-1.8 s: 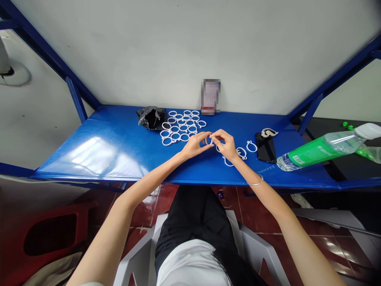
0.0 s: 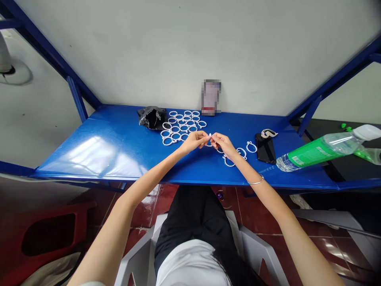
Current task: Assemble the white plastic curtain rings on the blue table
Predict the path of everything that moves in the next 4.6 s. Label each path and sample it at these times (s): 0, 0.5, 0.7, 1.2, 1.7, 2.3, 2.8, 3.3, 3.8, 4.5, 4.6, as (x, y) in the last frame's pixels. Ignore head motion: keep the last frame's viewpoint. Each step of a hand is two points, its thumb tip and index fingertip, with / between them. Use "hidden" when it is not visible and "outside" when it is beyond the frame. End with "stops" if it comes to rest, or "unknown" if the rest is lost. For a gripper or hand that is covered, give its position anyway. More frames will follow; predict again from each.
right hand: (211, 134)/(212, 142) (209, 136)/(212, 145) (210, 137)/(214, 146) (216, 132)/(222, 144) (214, 134)/(211, 140) (211, 138)/(208, 135) (209, 140)/(205, 138) (210, 137)/(208, 136) stops

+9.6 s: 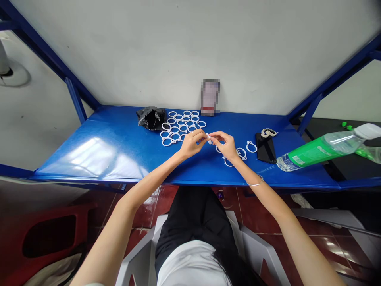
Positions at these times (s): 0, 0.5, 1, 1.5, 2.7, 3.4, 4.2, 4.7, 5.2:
white plastic curtain ring: (209, 139) (209, 138) (209, 139) (209, 139) (212, 136) (211, 135) stops
left hand: (210, 138)/(207, 140) (209, 138)/(207, 139) (210, 138)/(207, 140) (209, 138)/(207, 141) (212, 142)/(210, 141) (211, 140)/(209, 140) (202, 136)/(207, 135) (202, 136)/(208, 133) (207, 134)/(209, 128)
right hand: (210, 138)/(208, 137) (210, 138)/(208, 137) (210, 139)/(209, 139) (211, 139)/(209, 140) (214, 135)/(214, 134) (214, 135)/(214, 134) (208, 138)/(210, 143) (209, 137)/(206, 144) (208, 138)/(204, 144)

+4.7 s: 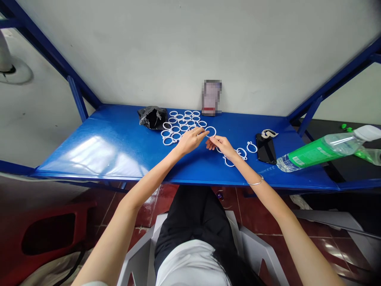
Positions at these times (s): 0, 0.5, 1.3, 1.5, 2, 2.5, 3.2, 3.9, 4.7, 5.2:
white plastic curtain ring: (210, 132) (212, 131) (203, 136) (203, 137) (208, 136) (208, 137) (202, 132) (201, 131) hidden hidden
white plastic curtain ring: (220, 149) (220, 149) (220, 149) (220, 149) (220, 149) (220, 149) (220, 149) (215, 145) (207, 137) (207, 137)
left hand: (203, 135)/(209, 133) (208, 134)/(210, 128) (206, 136)/(209, 134) (206, 135)/(208, 134) (209, 138)/(210, 137) (207, 140)/(207, 142) (203, 138)/(205, 134) (210, 146)/(213, 142) (209, 132)/(206, 136) (208, 130)/(206, 135)
right hand: (209, 137)/(206, 144) (209, 138)/(205, 144) (208, 139)/(205, 144) (209, 138)/(206, 145) (212, 134)/(212, 142) (211, 138)/(212, 143) (213, 139)/(211, 142) (218, 143)/(213, 141) (211, 138)/(210, 135) (211, 137)/(210, 134)

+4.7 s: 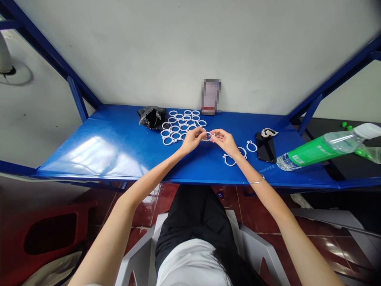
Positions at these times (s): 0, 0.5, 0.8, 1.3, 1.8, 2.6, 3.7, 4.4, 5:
left hand: (208, 132)/(206, 135) (207, 129)/(205, 134) (214, 140)/(210, 129) (214, 140)/(211, 130) (213, 140)/(211, 130) (213, 141)/(212, 132) (212, 141)/(212, 133) (213, 140)/(212, 136) (212, 137)/(212, 137)

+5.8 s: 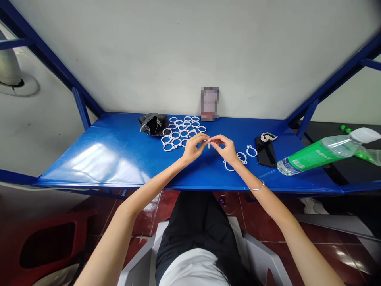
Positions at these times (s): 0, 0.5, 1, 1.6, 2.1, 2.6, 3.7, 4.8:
left hand: (210, 141)/(210, 141) (210, 142)/(211, 142) (209, 142)/(211, 142) (212, 144)/(211, 142) (212, 146)/(211, 146) (213, 146)/(209, 135) (211, 146)/(210, 136) (214, 149)/(210, 141)

